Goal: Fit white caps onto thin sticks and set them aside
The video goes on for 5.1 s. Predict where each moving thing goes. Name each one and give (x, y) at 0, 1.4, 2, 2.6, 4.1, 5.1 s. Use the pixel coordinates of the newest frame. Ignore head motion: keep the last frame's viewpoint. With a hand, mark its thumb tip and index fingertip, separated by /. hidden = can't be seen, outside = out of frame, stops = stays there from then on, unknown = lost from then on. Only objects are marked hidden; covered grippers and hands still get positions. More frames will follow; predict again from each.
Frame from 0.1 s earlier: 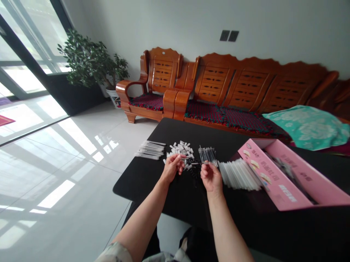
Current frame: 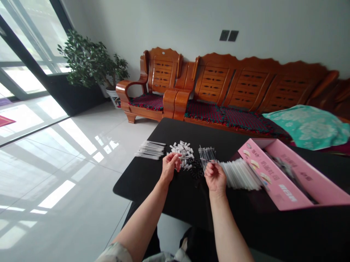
translucent white pen barrel: (214, 164) (211, 163) (206, 163) (204, 164) stops
left hand: (179, 154)/(182, 156) (188, 160)/(186, 162) (188, 162)/(189, 160) (189, 162)/(188, 163) (191, 163)/(189, 163) (190, 162)/(189, 160)
right hand: (213, 163)/(212, 162) (210, 163)/(209, 162) (204, 163)/(203, 162) (200, 164)/(199, 162) stops

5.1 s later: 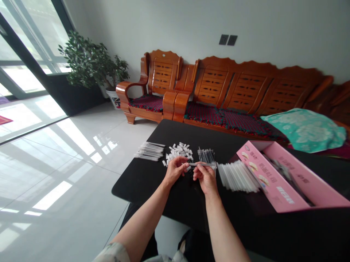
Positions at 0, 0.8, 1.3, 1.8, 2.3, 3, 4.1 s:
small black pen tip: (189, 164) (189, 164) (189, 164) (188, 165) (188, 165) (191, 180) hidden
left hand: (189, 164)/(188, 162) (190, 164)/(188, 162) (189, 164)/(188, 161) (187, 162)/(188, 162) (187, 162)/(187, 167) (166, 161)/(164, 159) (174, 157)/(174, 157)

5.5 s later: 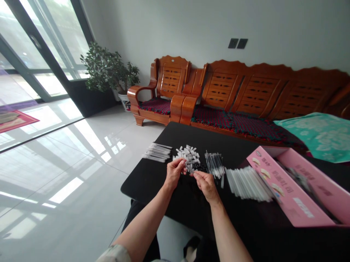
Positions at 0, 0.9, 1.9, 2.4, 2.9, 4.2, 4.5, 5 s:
translucent white pen barrel: (191, 171) (164, 158) (155, 156) hidden hidden hidden hidden hidden
translucent white pen barrel: hidden hidden hidden hidden (233, 176) (234, 175) (232, 174) (214, 159)
thin pen refill: hidden hidden hidden hidden hidden (208, 165) (204, 160) (189, 156)
white pen cap: (183, 164) (152, 153) hidden hidden hidden hidden hidden hidden
left hand: (185, 161)/(187, 161) (162, 153)/(163, 152) (155, 157)/(152, 153) (163, 159)/(163, 156) (179, 165)/(180, 164) (207, 163)/(204, 161) (206, 158)/(204, 162) (191, 159)/(190, 160)
right hand: (196, 173)/(191, 175) (210, 168)/(201, 166) (219, 170)/(214, 170) (220, 179)/(222, 183) (228, 180)/(227, 183) (229, 178)/(229, 181) (228, 176)/(227, 179) (213, 166)/(212, 165)

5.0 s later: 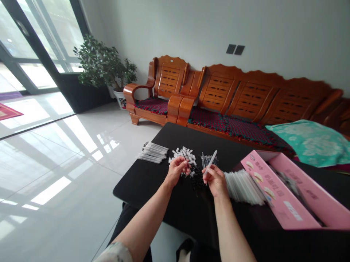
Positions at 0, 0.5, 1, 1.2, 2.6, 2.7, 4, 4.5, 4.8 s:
translucent white pen barrel: (210, 163) (215, 169) (214, 171) (216, 172) (219, 173) (219, 173) (217, 173) (213, 172) (210, 172)
thin pen refill: (186, 159) (185, 161) (200, 172) (203, 176) hidden hidden hidden hidden hidden
left hand: (188, 162)/(187, 163) (188, 162)/(186, 163) (196, 176)/(200, 178) (197, 179)/(201, 181) (185, 156)/(188, 159) (185, 160)/(186, 162) (197, 178)/(198, 179) (194, 169)/(194, 168) (196, 170)/(195, 170)
right hand: (209, 169)/(208, 168) (209, 172)/(209, 172) (214, 172)/(213, 169) (214, 172)/(213, 170) (218, 173)/(217, 171) (219, 172)/(217, 171) (217, 172)/(216, 171) (210, 172)/(208, 169) (206, 173)/(205, 170)

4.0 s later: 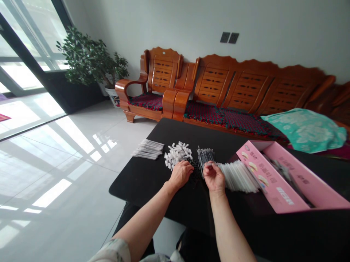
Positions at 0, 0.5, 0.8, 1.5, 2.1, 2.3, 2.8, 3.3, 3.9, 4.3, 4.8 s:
translucent white pen barrel: (212, 164) (208, 164) (205, 164) stops
left hand: (193, 171)/(194, 171) (190, 163)/(190, 161) (191, 164)/(191, 163) (192, 164)/(191, 165) (192, 163)/(191, 168) (193, 165)/(191, 161) (192, 164)/(191, 162) (192, 163)/(190, 168) stops
right hand: (212, 164)/(211, 162) (205, 164)/(203, 161) (202, 165)/(200, 162) stops

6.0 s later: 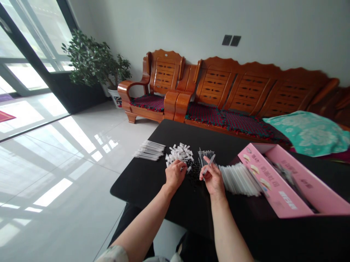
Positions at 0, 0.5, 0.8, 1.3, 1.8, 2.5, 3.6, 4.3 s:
translucent white pen barrel: (208, 165) (207, 169) (208, 166) (205, 167) (199, 166) (199, 167) hidden (147, 149)
white pen cap: hidden hidden hidden (183, 159) (186, 162) (190, 167) hidden hidden
left hand: (186, 167)/(186, 167) (187, 170)/(190, 170) (187, 170)/(191, 171) (183, 159)/(184, 157) (186, 161)/(188, 160) (194, 166)/(193, 168) unknown
right hand: (208, 165)/(206, 157) (208, 167)/(204, 161) (207, 168)/(206, 160) (208, 166)/(206, 163) (204, 166)/(202, 163) (206, 165)/(203, 165) (209, 165)/(204, 161) (209, 165)/(204, 162)

